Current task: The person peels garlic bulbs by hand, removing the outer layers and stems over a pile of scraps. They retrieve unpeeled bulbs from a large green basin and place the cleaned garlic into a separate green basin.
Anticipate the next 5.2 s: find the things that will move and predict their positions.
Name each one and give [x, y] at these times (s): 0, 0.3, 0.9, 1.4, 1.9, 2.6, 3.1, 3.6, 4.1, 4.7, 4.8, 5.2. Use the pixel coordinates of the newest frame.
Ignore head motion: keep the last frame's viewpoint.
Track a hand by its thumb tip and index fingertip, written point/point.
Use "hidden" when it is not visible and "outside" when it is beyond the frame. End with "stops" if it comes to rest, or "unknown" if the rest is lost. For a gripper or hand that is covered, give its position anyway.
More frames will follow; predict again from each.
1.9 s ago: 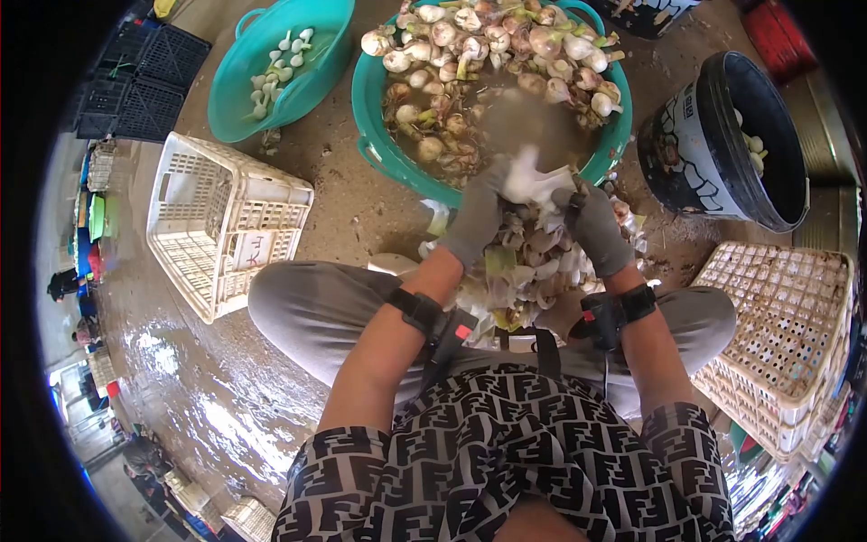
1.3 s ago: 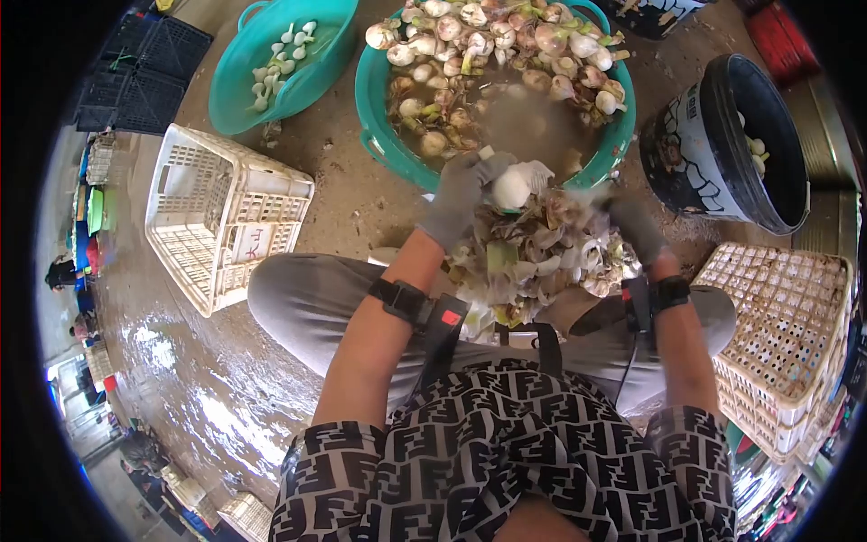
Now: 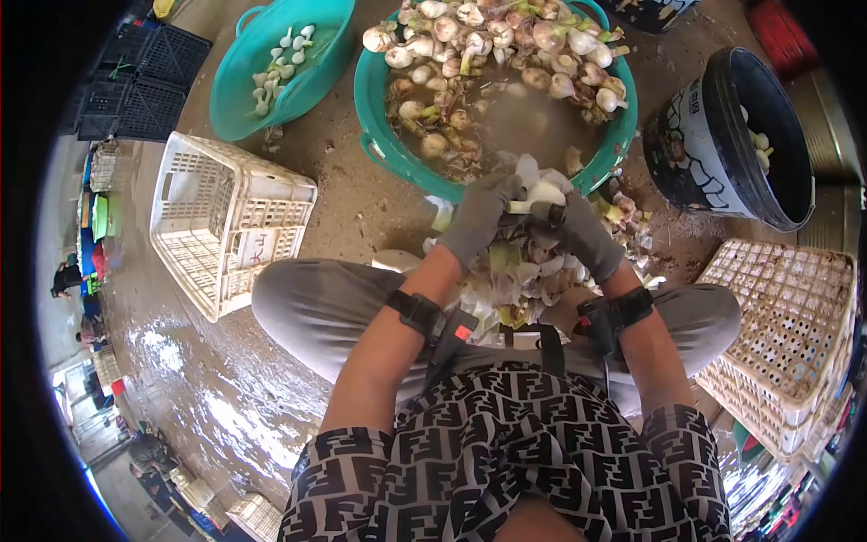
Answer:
garlic bulb: [545, 196] [552, 175] [550, 184] [560, 189] [564, 182] [580, 179] [549, 177] [693, 107] hidden hidden hidden hidden
left hand: [516, 183]/[523, 192] [532, 180]/[533, 184] [442, 120]/[460, 122] [524, 175]/[533, 182] [510, 159]/[526, 160] [523, 207]/[531, 182] [548, 187]/[527, 182] [503, 188]/[504, 177] [481, 148]/[482, 135] [543, 220]/[523, 158] [544, 222]/[524, 162] [507, 168]/[523, 181]
right hand: [534, 216]/[536, 188] [545, 212]/[542, 201] [562, 204]/[551, 198] [562, 213]/[557, 167] [578, 204]/[574, 168] [580, 202]/[574, 188] [551, 204]/[555, 190] [703, 149]/[674, 121] [531, 179]/[536, 155] [548, 191]/[544, 187] [552, 197]/[542, 190] [547, 201]/[542, 198]

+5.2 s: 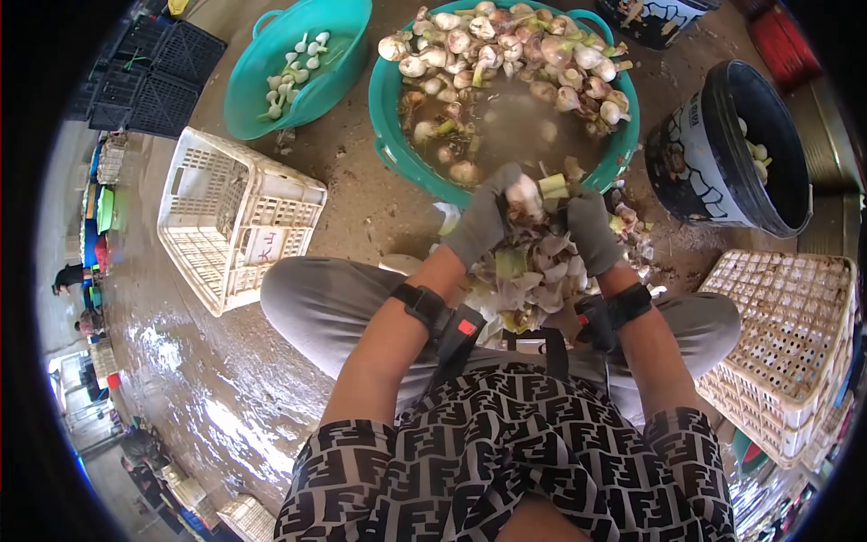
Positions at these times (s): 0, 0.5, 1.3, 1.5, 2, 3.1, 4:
garlic bulb: [524, 196] [524, 183] [527, 177] [505, 164] [545, 211] [512, 159] [511, 164]
left hand: [515, 173]/[530, 186] [530, 169]/[532, 172] [505, 160]/[496, 162] [488, 150]/[483, 157] [542, 194]/[533, 191] [482, 166]/[491, 161] [485, 154]/[489, 156]
right hand: [552, 206]/[548, 203] [552, 204]/[544, 195] [594, 209]/[596, 185] [612, 226]/[605, 203] [569, 195]/[572, 187] [598, 204]/[596, 202] [572, 219]/[574, 184]

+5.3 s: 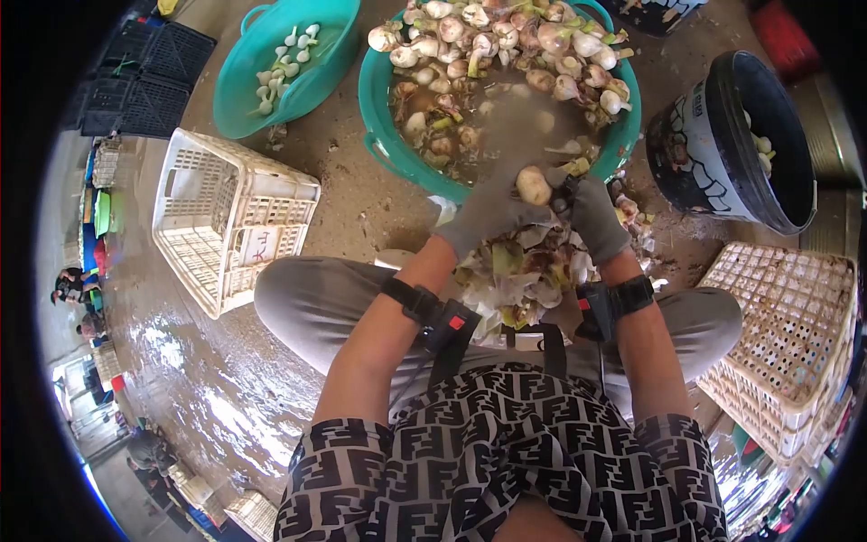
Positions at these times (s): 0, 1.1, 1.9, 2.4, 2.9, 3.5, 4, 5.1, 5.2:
garlic bulb with green stem: [534, 186] [525, 177] [504, 158] [547, 187] [721, 110] hidden hidden hidden hidden
garlic bulb with green stem: hidden hidden hidden hidden hidden [524, 177] [535, 191] [536, 180] [536, 181]
left hand: [545, 217]/[535, 160] [501, 153]/[517, 163] [479, 158]/[480, 150] [533, 175]/[525, 159] [517, 141]/[508, 123] [526, 196]/[530, 144] [527, 182]/[538, 173] [523, 164]/[527, 170] [528, 164]/[514, 166]
right hand: [554, 197]/[549, 184] [561, 207]/[561, 197] [574, 225]/[579, 192] [548, 215]/[550, 158] [713, 153]/[692, 111] [547, 182]/[539, 176] [551, 185]/[554, 196] [571, 206]/[565, 194] [570, 200]/[564, 190]

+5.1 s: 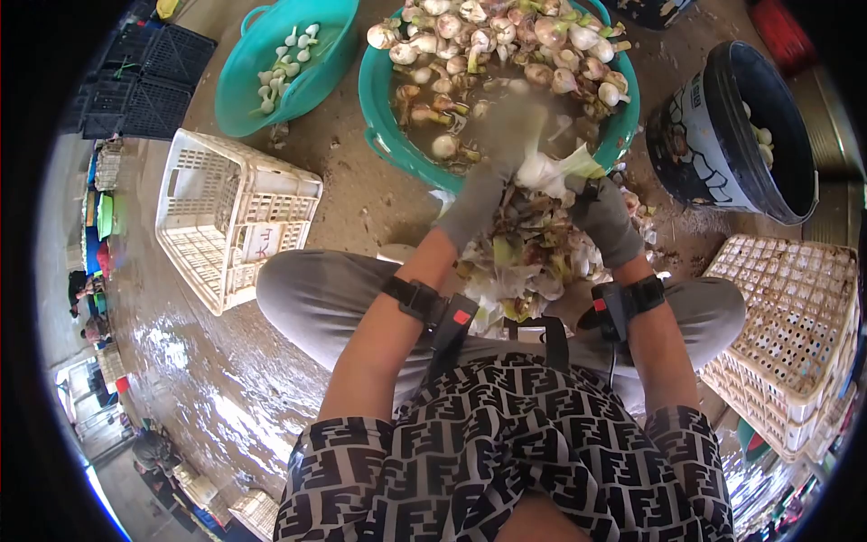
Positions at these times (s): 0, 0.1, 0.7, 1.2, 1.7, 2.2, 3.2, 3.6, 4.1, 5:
garlic bulb with green stem: [534, 169] [534, 170] [530, 156] [551, 165] [538, 178] [546, 185] [551, 173] [549, 179] [553, 164] hidden
left hand: [520, 153]/[525, 159] [525, 154]/[512, 157] [502, 150]/[510, 144] [526, 182]/[534, 167] [551, 176]/[526, 171] [533, 176]/[526, 168] [537, 174]/[524, 161] [526, 169]/[516, 163] [521, 142]/[527, 158] [476, 164]/[477, 148]
right hand: [570, 195]/[564, 184] [568, 189]/[563, 179] [612, 215]/[618, 203] [553, 178]/[547, 165] [534, 219]/[541, 189] [543, 205]/[552, 172] [550, 191]/[544, 181] [549, 197]/[546, 189] [573, 182]/[559, 184] [567, 162]/[558, 157]

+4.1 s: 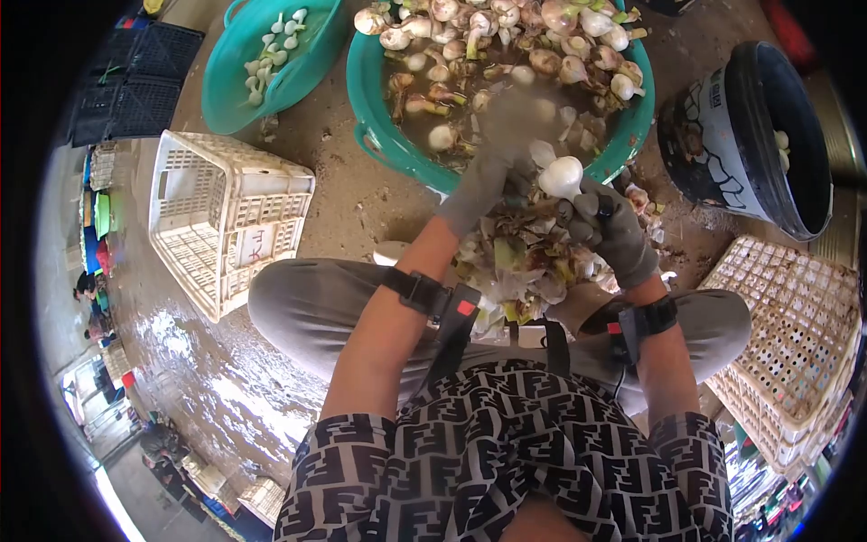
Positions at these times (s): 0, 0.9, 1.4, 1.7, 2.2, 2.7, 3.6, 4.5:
garlic bulb with green stem: hidden hidden hidden hidden hidden [526, 191] [514, 182] [551, 182]
left hand: [526, 146]/[532, 162] [476, 163]/[477, 143] [514, 235]/[513, 225] [498, 234]/[498, 220] [494, 218]/[489, 180] [540, 216]/[515, 144] [487, 157]/[517, 166] [551, 207]/[538, 167]
right hand: [584, 200]/[568, 200] [577, 167]/[566, 160] [550, 167]/[548, 132] [545, 158]/[546, 143] [537, 154]/[541, 143] [542, 180]/[542, 185] [558, 208]/[559, 194] [567, 209]/[566, 192]

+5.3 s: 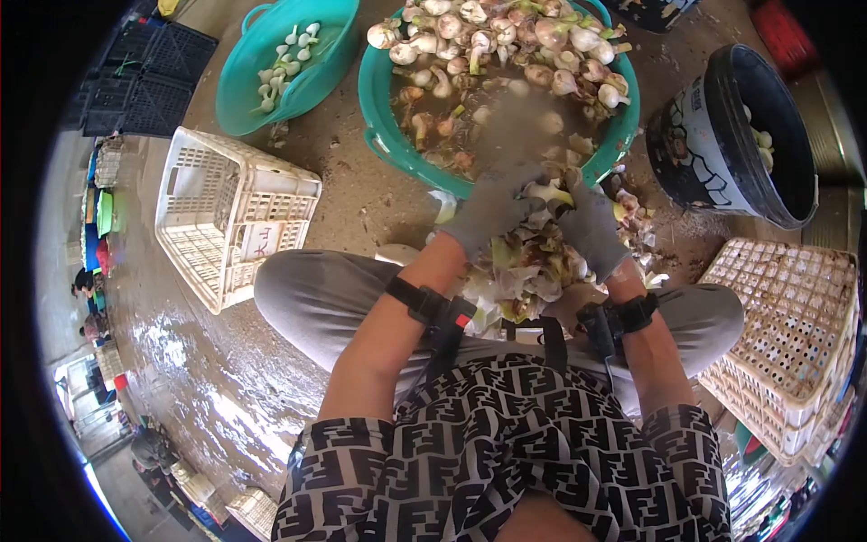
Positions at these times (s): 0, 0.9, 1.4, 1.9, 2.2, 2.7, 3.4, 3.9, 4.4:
garlic bulb with green stem: [539, 194] [534, 214] [561, 185] [561, 189] [659, 121] hidden hidden hidden hidden
left hand: [536, 203]/[543, 177] [529, 201]/[525, 191] [506, 166]/[501, 167] [547, 184]/[544, 169] [533, 189]/[531, 177] [495, 169]/[485, 142] [549, 198]/[535, 164] [539, 187]/[536, 168] [525, 173]/[531, 179]
right hand: [556, 204]/[565, 183] [552, 204]/[548, 200] [577, 187]/[563, 183] [577, 186]/[560, 185] [662, 145]/[643, 133] [590, 189]/[591, 176] [555, 189]/[556, 191] [550, 178]/[554, 187] [550, 193]/[551, 182]

